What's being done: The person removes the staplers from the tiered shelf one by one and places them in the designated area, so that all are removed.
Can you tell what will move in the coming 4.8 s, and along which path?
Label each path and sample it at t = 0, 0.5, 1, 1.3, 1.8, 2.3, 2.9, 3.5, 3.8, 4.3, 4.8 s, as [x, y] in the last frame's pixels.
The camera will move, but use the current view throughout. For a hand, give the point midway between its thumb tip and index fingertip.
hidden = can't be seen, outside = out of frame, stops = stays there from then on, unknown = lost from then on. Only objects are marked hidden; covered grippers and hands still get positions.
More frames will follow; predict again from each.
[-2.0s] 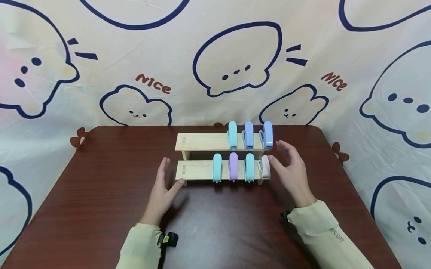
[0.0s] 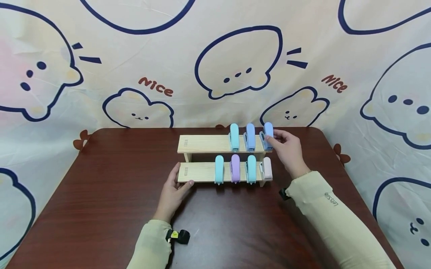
blue mini stapler: [268, 137] [269, 137] [272, 136] [274, 136] [276, 137] [277, 139] [275, 141] [275, 144] stops
right hand: [262, 134] [263, 134] [266, 132] [268, 133] [271, 134] [272, 135] [270, 139] [269, 141] stops

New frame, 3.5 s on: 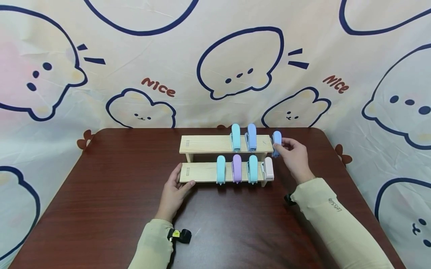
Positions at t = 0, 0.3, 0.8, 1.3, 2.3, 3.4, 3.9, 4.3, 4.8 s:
blue mini stapler: [276, 144] [276, 144] [277, 145] [277, 147] [279, 151] stops
right hand: [271, 141] [270, 141] [271, 143] [271, 144] [274, 148] [274, 151] [278, 148] [277, 146] [275, 143]

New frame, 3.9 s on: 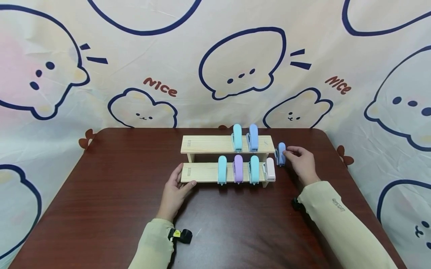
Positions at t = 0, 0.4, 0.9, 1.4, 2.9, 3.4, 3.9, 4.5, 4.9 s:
blue mini stapler: [253, 138] [253, 138] [253, 138] [253, 138] [253, 138] [253, 137] [253, 137] [259, 138] [263, 138]
right hand: [279, 149] [279, 147] [276, 143] [272, 140] [252, 136] [247, 133] [246, 133] [252, 132] [257, 132]

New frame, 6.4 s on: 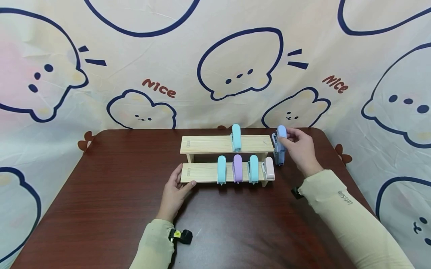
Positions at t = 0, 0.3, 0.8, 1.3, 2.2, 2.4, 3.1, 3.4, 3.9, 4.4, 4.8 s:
blue mini stapler: [280, 138] [282, 139] [286, 140] [290, 142] [295, 146] [295, 148] [295, 152] stops
right hand: [276, 133] [277, 133] [281, 135] [285, 136] [291, 141] [291, 143] [291, 147] [290, 148] [290, 148] [293, 147] [293, 145]

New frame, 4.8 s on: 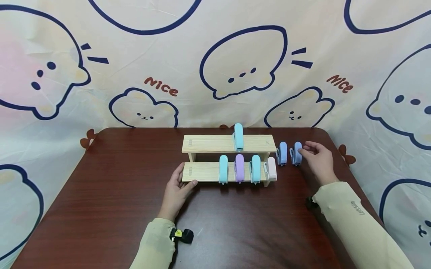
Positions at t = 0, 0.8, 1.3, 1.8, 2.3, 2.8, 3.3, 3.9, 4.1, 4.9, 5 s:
right hand: [296, 145] [289, 140] [281, 139] [272, 140] [262, 139] [253, 137] [245, 137] [235, 136] [234, 136] stops

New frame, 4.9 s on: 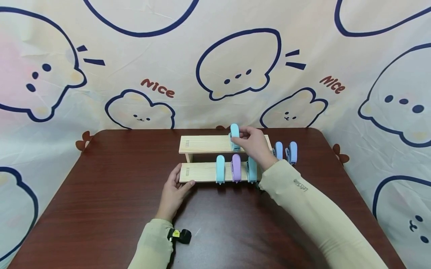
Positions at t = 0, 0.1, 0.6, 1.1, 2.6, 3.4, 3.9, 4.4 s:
turquoise mini stapler: [234, 137] [234, 137] [237, 137] [241, 136] [261, 138] [276, 138] [282, 139] [288, 144]
right hand: [228, 134] [228, 134] [231, 133] [236, 131] [257, 133] [271, 134] [277, 135] [284, 139]

